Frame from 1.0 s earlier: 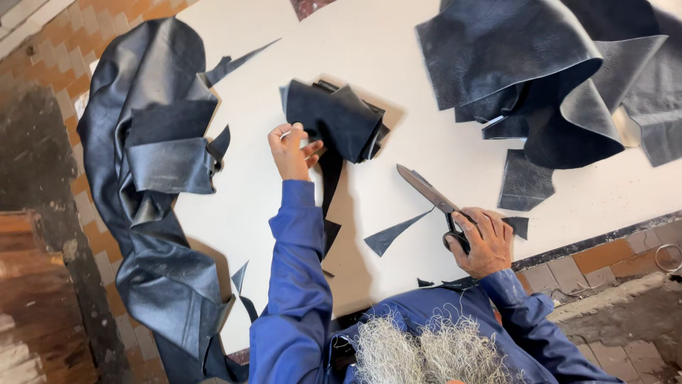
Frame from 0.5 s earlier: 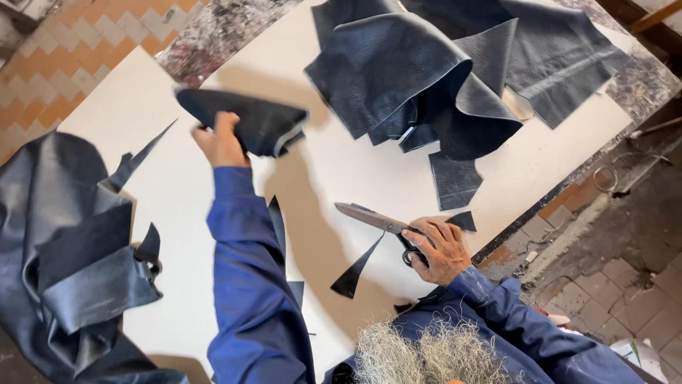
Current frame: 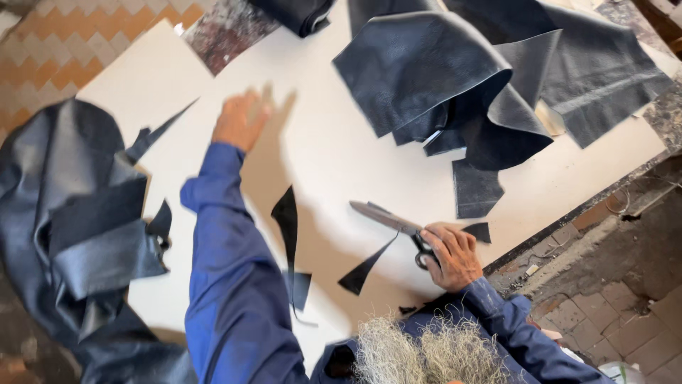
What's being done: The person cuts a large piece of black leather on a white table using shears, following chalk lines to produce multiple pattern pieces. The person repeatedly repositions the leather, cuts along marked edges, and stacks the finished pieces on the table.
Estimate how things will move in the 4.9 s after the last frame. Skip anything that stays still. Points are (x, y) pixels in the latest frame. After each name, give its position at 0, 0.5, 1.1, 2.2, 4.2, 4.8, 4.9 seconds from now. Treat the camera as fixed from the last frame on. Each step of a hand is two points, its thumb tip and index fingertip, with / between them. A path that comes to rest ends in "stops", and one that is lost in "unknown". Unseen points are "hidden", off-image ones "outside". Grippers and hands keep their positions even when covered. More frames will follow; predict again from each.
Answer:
black-handled shears: (405, 227) (405, 176) (411, 172) stops
large black leather hide: (64, 240) (64, 240) (64, 240) outside (207, 282) (222, 308) (223, 314)
left hand: (275, 106)/(258, 78) (330, 300)/(322, 288) outside outside outside/(155, 366) (271, 357)/(269, 344) (274, 367)/(285, 349)
right hand: (426, 256)/(425, 231) (433, 203)/(429, 184) (356, 238)/(343, 206) outside (400, 254)/(408, 251) (359, 368)/(350, 360) (357, 375)/(343, 365)

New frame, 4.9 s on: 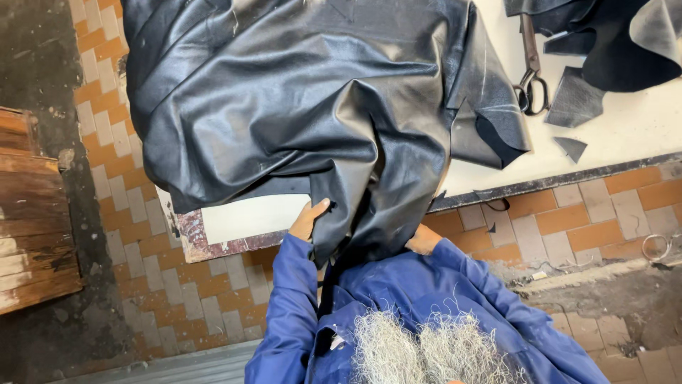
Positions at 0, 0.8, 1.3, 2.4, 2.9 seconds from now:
large black leather hide: (318, 112) (324, 175) (331, 228) (353, 242) (347, 206)
left hand: (328, 194)/(336, 192) (356, 256)/(369, 249) (248, 297)/(252, 290) (260, 349)/(245, 350) (265, 350)/(244, 332)
right hand: (390, 240)/(380, 229) (513, 310)/(482, 298) (571, 330)/(561, 317) (615, 323)/(614, 322) (556, 313)/(566, 300)

